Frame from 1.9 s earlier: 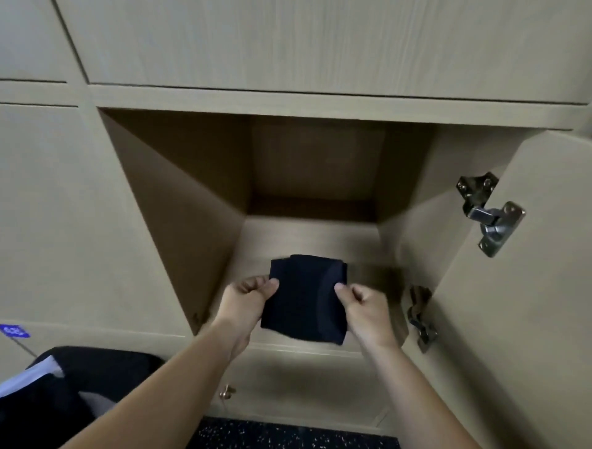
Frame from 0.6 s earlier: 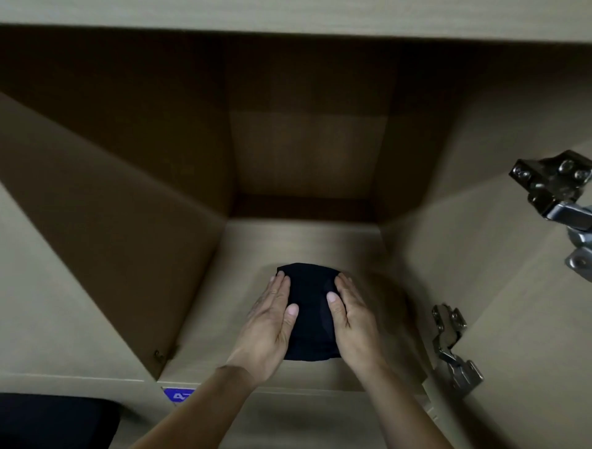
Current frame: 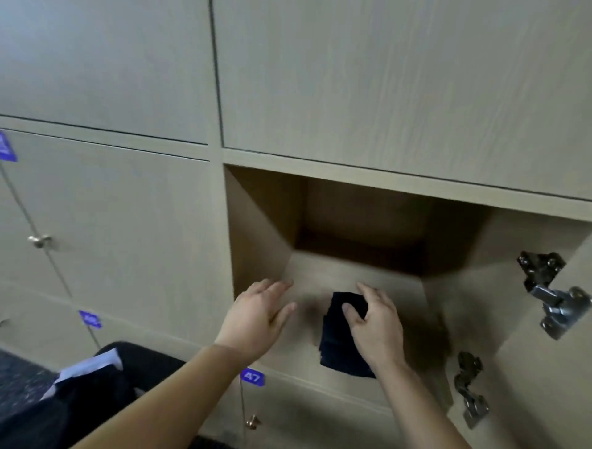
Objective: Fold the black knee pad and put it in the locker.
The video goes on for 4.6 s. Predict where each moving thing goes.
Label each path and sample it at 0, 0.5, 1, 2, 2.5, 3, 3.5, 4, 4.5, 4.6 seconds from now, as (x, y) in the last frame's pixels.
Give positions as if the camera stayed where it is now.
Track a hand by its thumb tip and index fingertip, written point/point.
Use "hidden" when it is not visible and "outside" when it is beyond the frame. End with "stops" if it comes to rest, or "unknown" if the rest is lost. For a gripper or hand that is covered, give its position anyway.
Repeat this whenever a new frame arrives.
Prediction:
left hand: (296, 300)/(291, 277) outside outside outside outside unknown
right hand: (347, 301)/(358, 278) (151, 371)/(179, 322) outside outside outside unknown

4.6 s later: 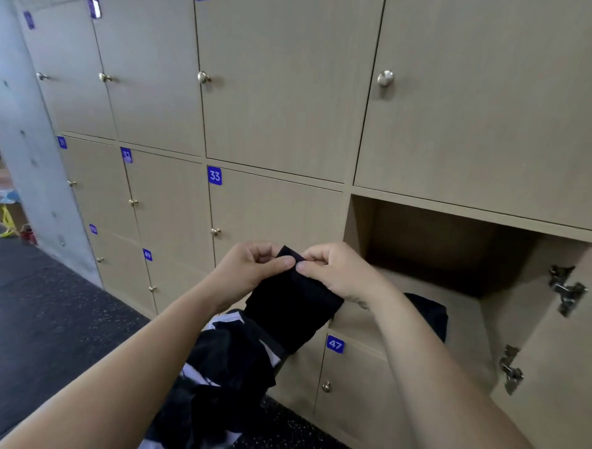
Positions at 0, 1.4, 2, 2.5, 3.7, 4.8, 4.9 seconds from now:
black knee pad: (292, 302) (422, 309) (420, 321) (419, 327) (423, 322) stops
black knee pad: (172, 407) (172, 407) (172, 407) (172, 407) (172, 407) (164, 418) (162, 420)
left hand: (292, 259)/(295, 264) (406, 284)/(405, 294) (407, 295)/(404, 298) (411, 307)/(410, 298) (180, 341)/(175, 324) (131, 399)/(124, 392) (137, 394)/(129, 388)
right hand: (297, 264)/(291, 271) (447, 297)/(444, 311) (448, 311)/(446, 314) (438, 316)/(441, 312) (272, 320)/(276, 301) (153, 377)/(162, 363) (156, 378)/(163, 369)

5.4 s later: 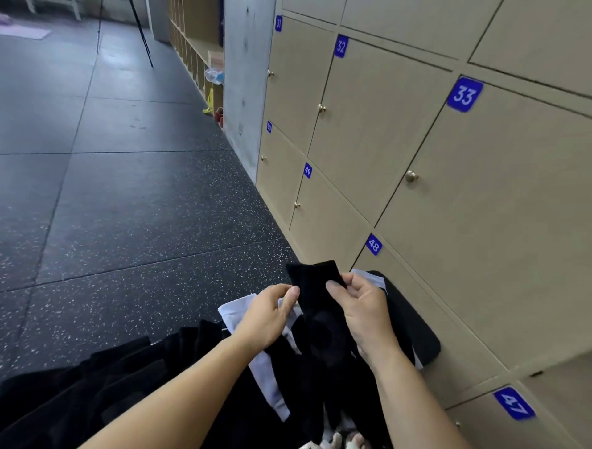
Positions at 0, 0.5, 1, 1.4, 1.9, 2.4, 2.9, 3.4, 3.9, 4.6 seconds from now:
black knee pad: (321, 324) (433, 291) outside outside outside outside outside outside outside outside
left hand: (296, 288)/(300, 301) (388, 209)/(375, 232) (571, 101)/(529, 149) (561, 100)/(538, 158) (589, 196)/(580, 211) outside outside outside outside outside
right hand: (327, 285)/(325, 283) (470, 224)/(461, 231) outside outside outside outside outside outside outside outside

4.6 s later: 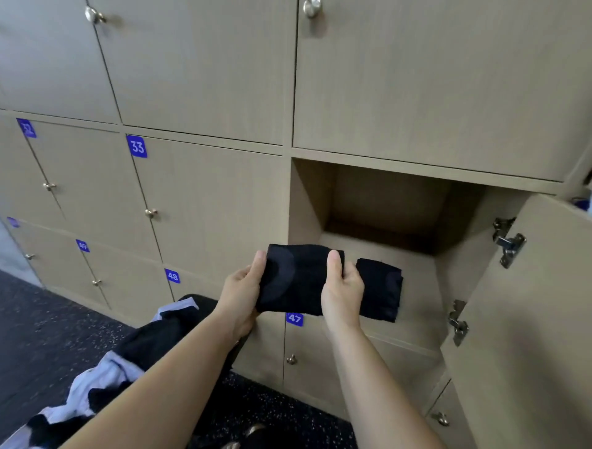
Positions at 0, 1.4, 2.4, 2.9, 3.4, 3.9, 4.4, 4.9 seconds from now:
black knee pad: (296, 279) (378, 278) (376, 284) stops
black knee pad: (115, 420) (115, 420) (115, 420) (115, 420) (115, 420) (115, 420) (45, 436) (61, 432)
left hand: (264, 250)/(280, 267) (361, 261)/(362, 262) (369, 272)/(363, 259) (329, 250)/(324, 232) (171, 311)/(163, 288) (18, 430)/(9, 408) outside/(26, 447) (28, 427)/(22, 416)
right hand: (334, 251)/(324, 271) (399, 271)/(401, 267) (391, 274)/(395, 269) (373, 248)/(385, 226) (238, 290)/(251, 257) (128, 391)/(133, 367) (33, 437)/(54, 422) (48, 412)/(51, 418)

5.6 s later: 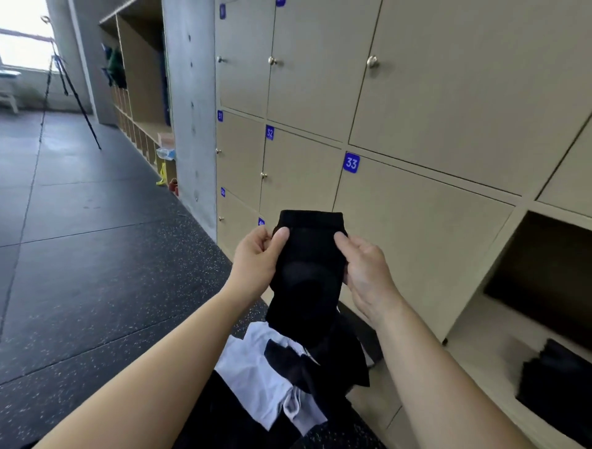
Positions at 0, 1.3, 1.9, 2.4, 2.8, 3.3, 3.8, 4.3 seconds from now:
black knee pad: (307, 276) (401, 255) (415, 242) (422, 302) (499, 332) outside outside (573, 413)
left hand: (286, 230)/(275, 251) (373, 210)/(372, 225) (390, 198)/(373, 219) (431, 262)/(402, 257) (493, 280)/(477, 296) (558, 309)/(551, 330) (576, 347)/(578, 369) (532, 378)/(535, 389)
right hand: (336, 234)/(322, 242) (432, 221)/(429, 237) (444, 198)/(445, 216) (431, 249)/(439, 264) (501, 290)/(496, 288) outside outside outside

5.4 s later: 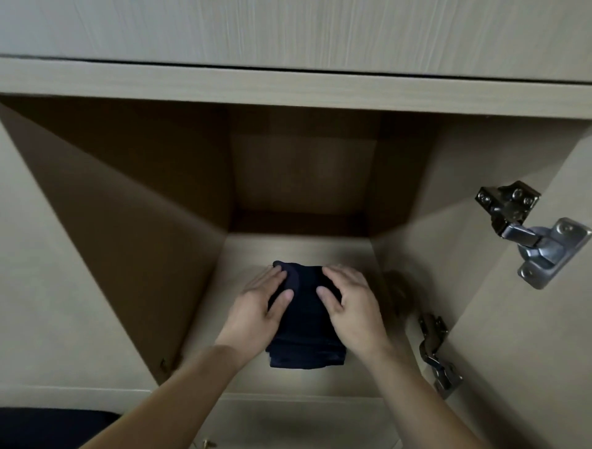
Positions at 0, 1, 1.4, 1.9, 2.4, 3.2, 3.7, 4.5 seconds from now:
left hand: (291, 290)/(285, 266) (251, 294)/(240, 254) outside unknown
right hand: (321, 284)/(324, 263) (316, 279)/(327, 238) (141, 362)/(174, 261) outside outside outside unknown

